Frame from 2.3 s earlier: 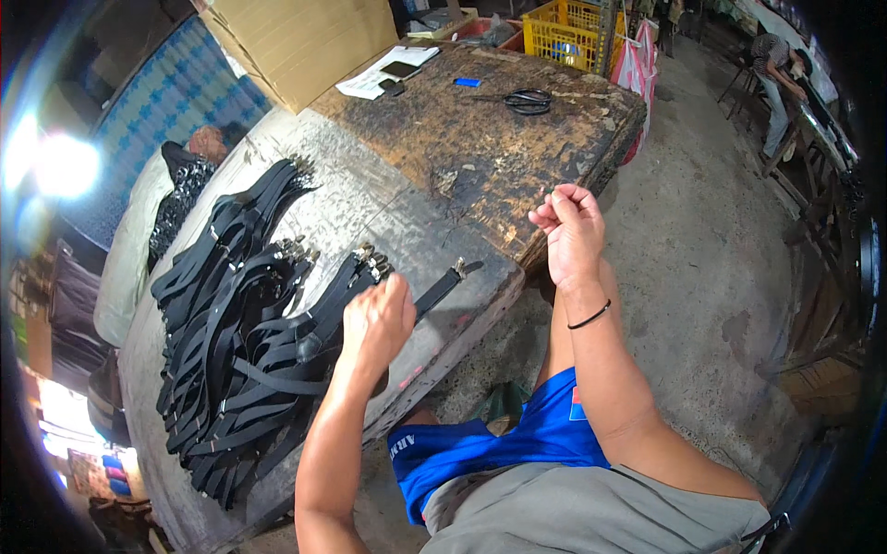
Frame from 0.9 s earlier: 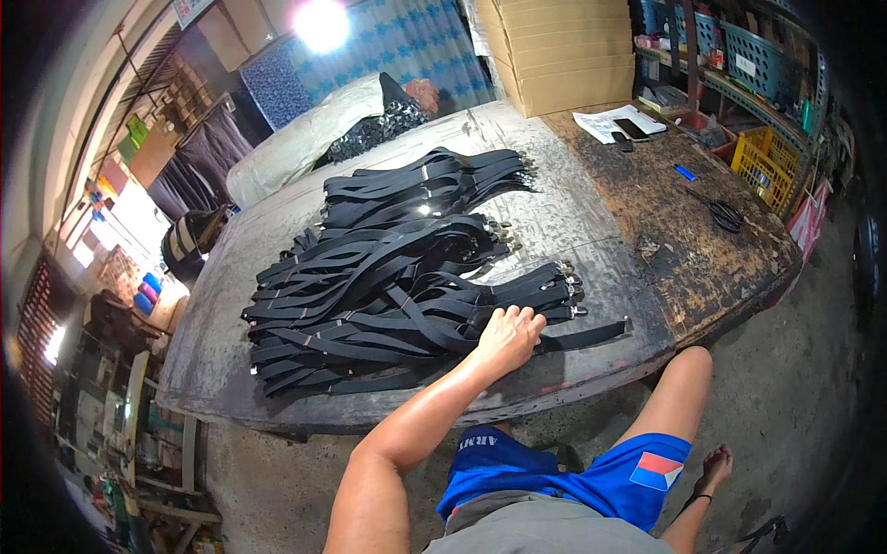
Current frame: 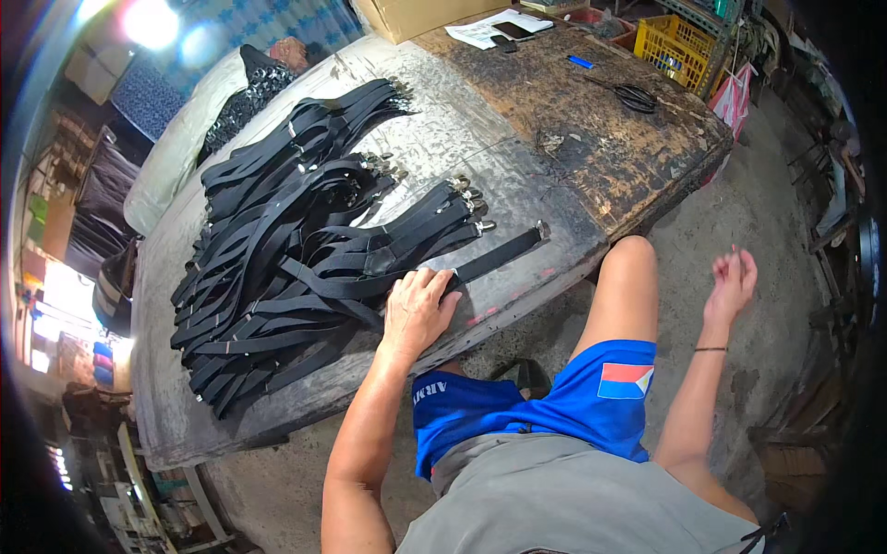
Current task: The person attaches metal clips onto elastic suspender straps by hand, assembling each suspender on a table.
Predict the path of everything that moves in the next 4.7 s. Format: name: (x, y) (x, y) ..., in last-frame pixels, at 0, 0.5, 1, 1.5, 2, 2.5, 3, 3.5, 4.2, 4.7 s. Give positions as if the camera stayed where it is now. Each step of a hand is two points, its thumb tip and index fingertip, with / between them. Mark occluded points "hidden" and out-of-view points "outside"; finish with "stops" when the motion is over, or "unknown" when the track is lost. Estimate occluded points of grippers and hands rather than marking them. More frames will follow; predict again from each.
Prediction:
black suspender with metal clips: (452, 280) (456, 279) (454, 282) (452, 282) (450, 281) (470, 273) (455, 280) (454, 281) (463, 277) (457, 289)
small thin stick tool: (733, 249) (479, 227) (478, 235) (478, 243) (477, 249) (489, 233) hidden hidden (528, 208) (665, 192)
right hand: (736, 255)/(735, 250) (485, 224)/(483, 223) (469, 283)/(467, 275) (468, 283)/(466, 274) (484, 241)/(484, 243) (496, 230)/(497, 230) (465, 267)/(464, 259) (464, 268)/(465, 264) (536, 204)/(535, 202) (673, 196)/(670, 193)

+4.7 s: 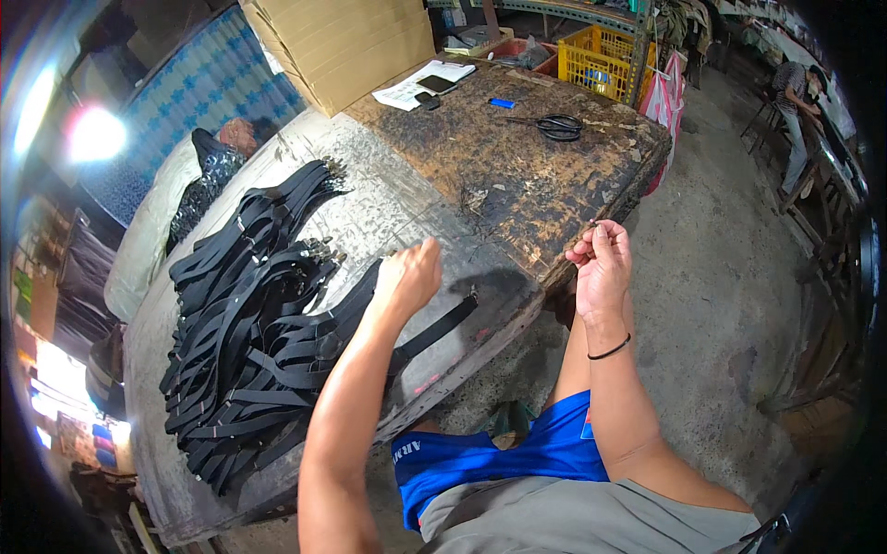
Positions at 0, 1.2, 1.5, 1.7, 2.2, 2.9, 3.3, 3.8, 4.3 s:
black suspender with metal clips: (398, 357) (398, 357) (405, 364) (406, 366) (409, 362) (393, 369) (401, 381) (405, 377) (409, 375)
small thin stick tool: (592, 224) (438, 279) (444, 274) (443, 273) (440, 271) (448, 259) (514, 277) (547, 251) hidden
left hand: (434, 258)/(429, 253) (396, 338)/(402, 334) (392, 339)/(400, 335) (411, 342)/(413, 338) (410, 353)/(410, 356) (404, 368)/(392, 355) (407, 371)/(379, 332) (409, 372)/(400, 357) (415, 373)/(408, 364)
right hand: (601, 226)/(598, 223) (445, 274)/(443, 279) (450, 269)/(449, 274) unknown

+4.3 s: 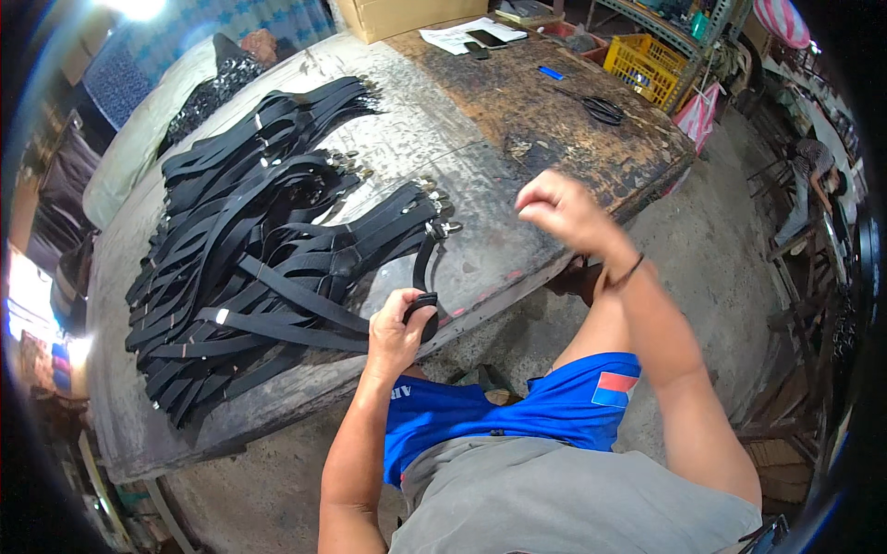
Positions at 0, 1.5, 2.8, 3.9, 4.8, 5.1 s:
right hand: (525, 214)/(523, 208) (437, 294)/(442, 285) (437, 293)/(441, 285) (438, 292)/(440, 285) (458, 274)/(463, 275) (459, 281)/(464, 278)

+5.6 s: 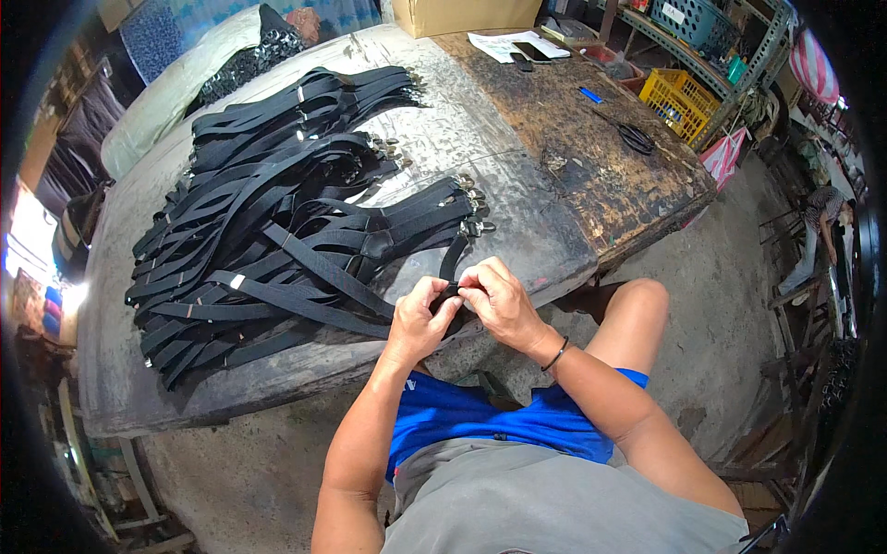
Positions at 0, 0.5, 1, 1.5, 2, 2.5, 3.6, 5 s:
black suspender with metal clips: (448, 294) (450, 295) (454, 295) (450, 292) (450, 294) (446, 300) (475, 289) (376, 244)
left hand: (457, 300)/(445, 287) (460, 301)/(448, 288) (459, 302)/(449, 290) (458, 300)/(446, 286) (458, 302)/(449, 288) (455, 300)/(445, 263) (491, 314)/(479, 255) (184, 312)/(167, 269)
right hand: (466, 291)/(467, 283) (466, 292)/(469, 284) (476, 277)/(482, 275) (465, 290)/(470, 283) (468, 290)/(473, 285) (501, 298)/(510, 293) (488, 298)/(462, 262) (485, 180)/(480, 152)

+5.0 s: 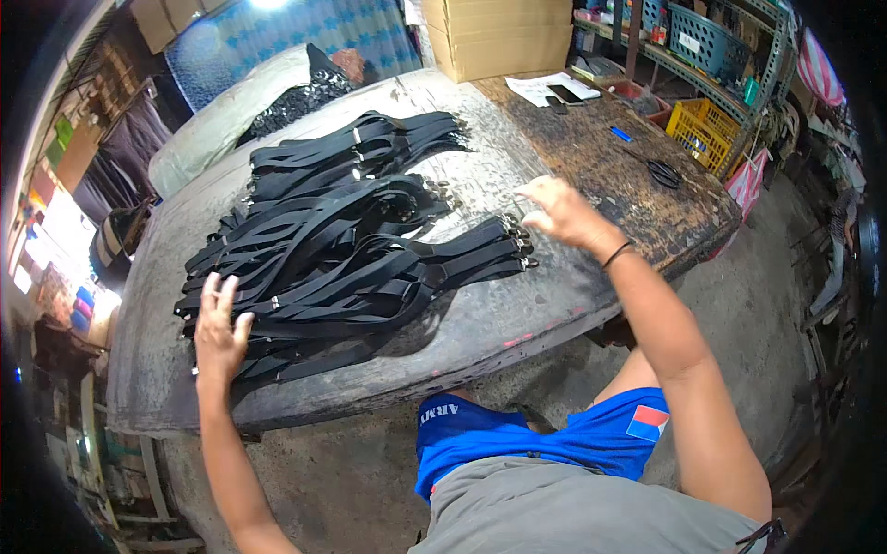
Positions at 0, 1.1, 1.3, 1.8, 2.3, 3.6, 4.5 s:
left hand: (241, 325)/(228, 284) (467, 387)/(478, 368) (423, 495)/(406, 465) outside outside (312, 168)/(298, 166) (310, 180)/(291, 163)
right hand: (524, 218)/(520, 192) (635, 276)/(650, 272) (632, 271)/(643, 266) (728, 253)/(729, 260) (661, 416)/(665, 417) (632, 424)/(632, 425) (630, 436)/(628, 440)

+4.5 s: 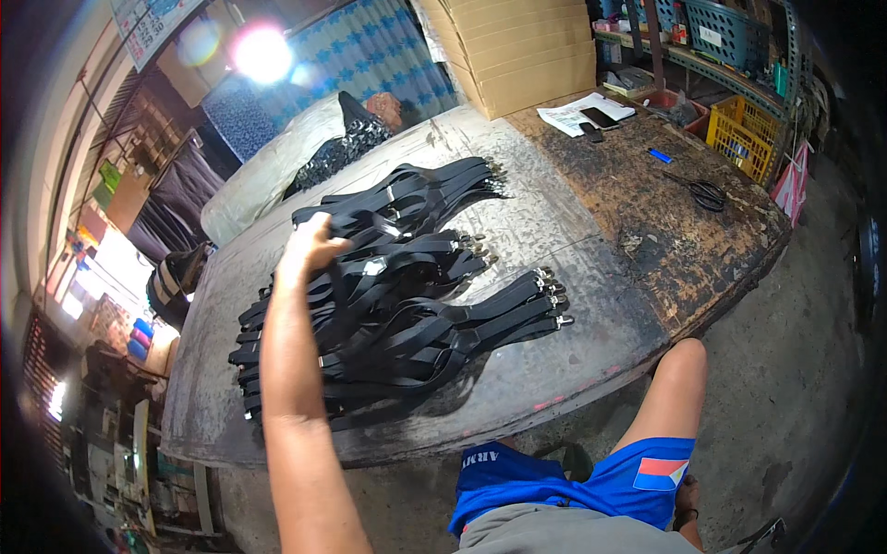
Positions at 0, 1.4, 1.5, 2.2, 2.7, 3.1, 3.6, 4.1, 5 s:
black suspender with metal clips: (346, 242) (498, 367) (508, 371) (529, 371) (533, 368) (531, 365) (538, 366) stops
small thin stick tool: hidden hidden hidden hidden (782, 344) (572, 326) hidden hidden (560, 323)
left hand: (347, 246)/(328, 228) (558, 363)/(572, 342) (563, 365)/(582, 342) (585, 361)/(610, 342) (521, 362)/(521, 357) (546, 379)/(547, 367) (531, 370)/(530, 368) (533, 370)/(530, 368) (534, 348)/(527, 348)
right hand: (679, 477)/(677, 480) (684, 493)/(681, 497) (683, 485)/(679, 489) (694, 484)/(690, 488) (784, 352)/(786, 345) (579, 326)/(577, 327) (556, 366)/(554, 359) (554, 368)/(554, 361) (563, 326)/(564, 324)

